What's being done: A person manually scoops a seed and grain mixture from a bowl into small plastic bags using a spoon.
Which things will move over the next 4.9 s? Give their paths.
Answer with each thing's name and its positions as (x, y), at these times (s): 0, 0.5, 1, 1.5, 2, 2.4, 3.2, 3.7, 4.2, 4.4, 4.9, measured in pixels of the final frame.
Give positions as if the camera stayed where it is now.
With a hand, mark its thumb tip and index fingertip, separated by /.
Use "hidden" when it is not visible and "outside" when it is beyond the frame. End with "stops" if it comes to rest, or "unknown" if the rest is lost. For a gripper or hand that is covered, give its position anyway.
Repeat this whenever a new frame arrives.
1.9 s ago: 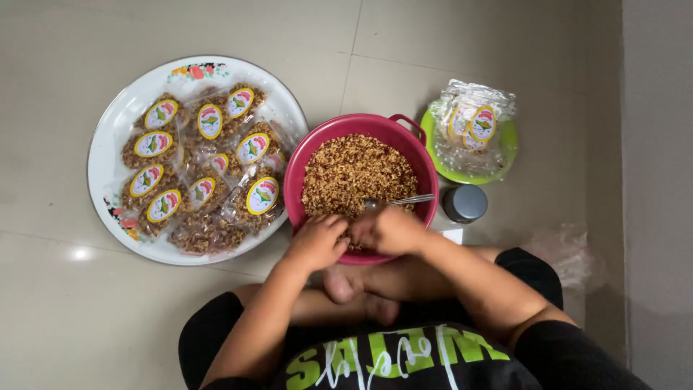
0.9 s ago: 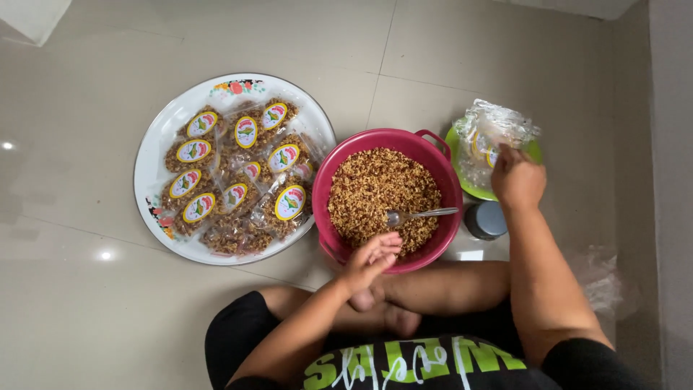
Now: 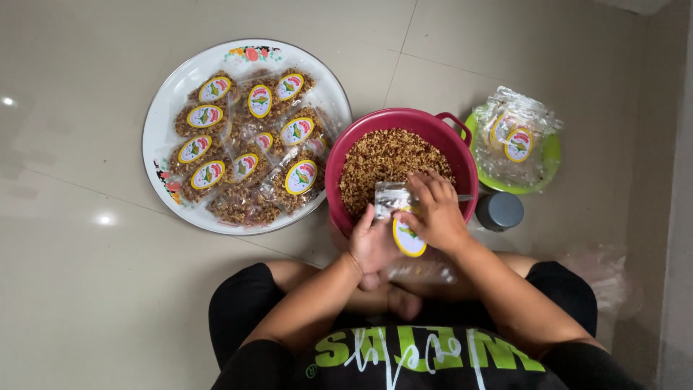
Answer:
clear zip pouch with yellow oval label: (412, 234) (402, 242) (398, 244) (395, 246) (391, 250) (433, 223) (406, 247) (403, 233) stops
metal spoon: (462, 197) (462, 197) (462, 197) (462, 197) (462, 197) (462, 197) (462, 197) (426, 199) (387, 212) (399, 195) (432, 184)
left hand: (372, 203)/(408, 207) (364, 206)/(396, 216) (363, 203)/(402, 214) (383, 214)/(413, 215) (400, 252)/(425, 215) (407, 267)/(422, 246) (424, 261)/(438, 219) (408, 237)/(419, 218) (402, 234)/(417, 217) (398, 230)/(419, 216) (394, 227)/(416, 214)
right hand: (396, 216)/(410, 172) (390, 214)/(401, 183) (391, 212)/(395, 193) (404, 204)/(412, 205) (423, 234)/(426, 234) (478, 211)/(477, 215) (443, 265)/(453, 265) (454, 204)/(453, 201) (410, 224)/(408, 204) (422, 211)/(423, 211) (439, 188)/(435, 186)

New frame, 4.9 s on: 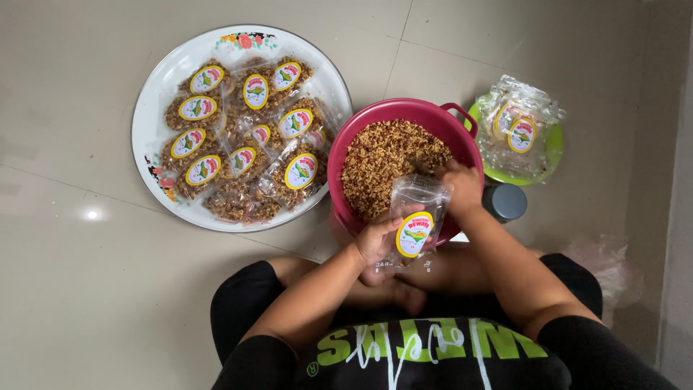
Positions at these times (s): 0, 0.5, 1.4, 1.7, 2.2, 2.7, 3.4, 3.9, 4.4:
metal spoon: (435, 174) (439, 170) (444, 171) (443, 171) (454, 158) (451, 160) (447, 162) (448, 167) (443, 170)
right hand: (442, 179)/(437, 177) (446, 175)/(444, 169) (457, 177)/(459, 169) (459, 175)/(460, 169) (473, 162)/(474, 163) (443, 198)/(446, 195) (459, 170)/(459, 163) (462, 175)/(462, 167) (461, 176)/(461, 169)

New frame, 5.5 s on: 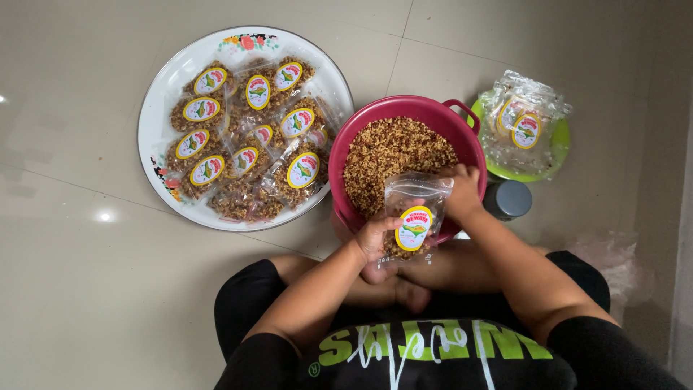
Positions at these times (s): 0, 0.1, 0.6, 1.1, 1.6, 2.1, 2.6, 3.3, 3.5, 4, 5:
metal spoon: hidden hidden (437, 174) (457, 163) (450, 170) (448, 170) (452, 161) (450, 163) (450, 164) (449, 166) (448, 171)
left hand: (404, 227)/(422, 204) (404, 227)/(423, 203) (401, 223)/(423, 202) (404, 227)/(426, 204) (405, 226)/(425, 204) (407, 223)/(424, 213) (411, 224)/(423, 219) (412, 236)/(426, 222) (408, 229)/(427, 207) stops
right hand: (437, 191)/(435, 187) (435, 195)/(432, 194) (456, 185)/(439, 175) (472, 168)/(468, 162) (463, 175)/(460, 170) (465, 175)/(463, 168) (468, 167)/(468, 163) (439, 229)/(423, 195) (431, 199)/(435, 199) (460, 171)/(456, 165) (462, 176)/(459, 167)

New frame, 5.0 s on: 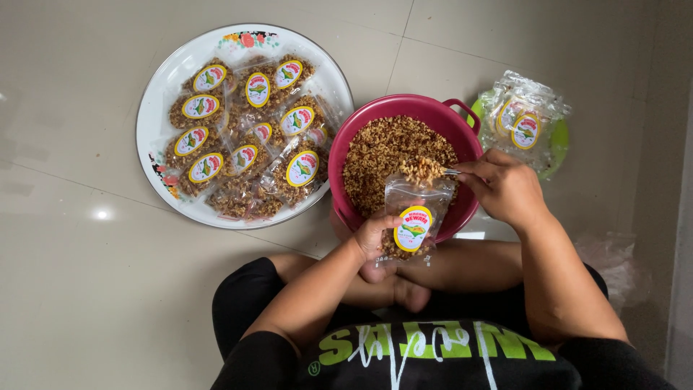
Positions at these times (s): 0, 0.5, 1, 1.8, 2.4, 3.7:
left hand: (402, 225)/(425, 202) (408, 226)/(423, 215) (411, 230)/(425, 220) (407, 224)/(418, 215) (411, 222)/(424, 212) (410, 226)/(424, 212)
right hand: (462, 176)/(459, 167) (462, 176)/(460, 170) (470, 165)/(470, 161) (439, 202)/(438, 195) (470, 170)/(468, 161) (463, 181)/(462, 178)

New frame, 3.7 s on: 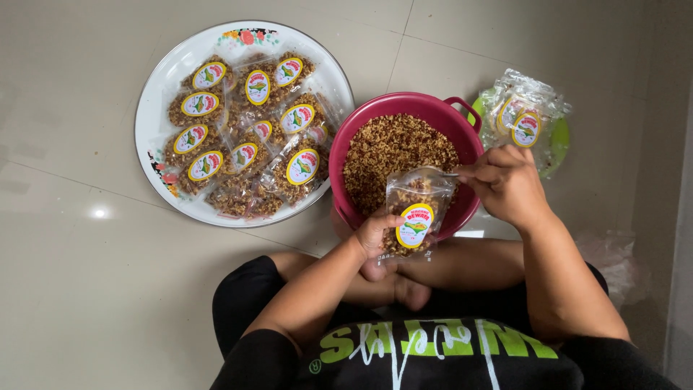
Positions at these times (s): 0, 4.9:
clear zip pouch with yellow oval label: (415, 218) (409, 199)
metal spoon: (448, 174) (467, 167)
left hand: (410, 224)/(424, 210) (402, 197)/(413, 184)

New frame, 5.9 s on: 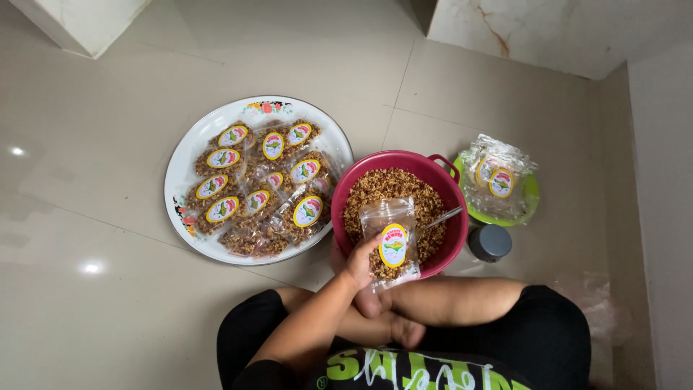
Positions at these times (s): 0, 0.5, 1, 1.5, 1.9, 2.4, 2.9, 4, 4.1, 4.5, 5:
clear zip pouch with yellow oval label: (391, 244) (389, 250) (397, 255) (398, 260) (400, 263) (405, 266) (402, 268) (396, 269) (397, 269) (400, 268) (403, 262)
left hand: (385, 235)/(393, 234) (388, 244)/(393, 242) (398, 244)/(401, 232) (394, 236)/(397, 232) (395, 239)/(398, 234) (405, 238)/(400, 236) (402, 237)/(398, 235) (396, 241)/(394, 238) (397, 242)/(395, 240) (396, 241)/(392, 241) (394, 236)/(393, 235)
right hand: (653, 357)/(660, 364) (385, 253)/(400, 227) (407, 234)/(406, 228) (406, 235)/(406, 234) (401, 234)/(401, 233) (403, 238)/(403, 235) (399, 241)/(402, 237) (396, 238)/(397, 238) (397, 240)/(397, 238) (401, 239)/(401, 239) (409, 231)/(409, 229)

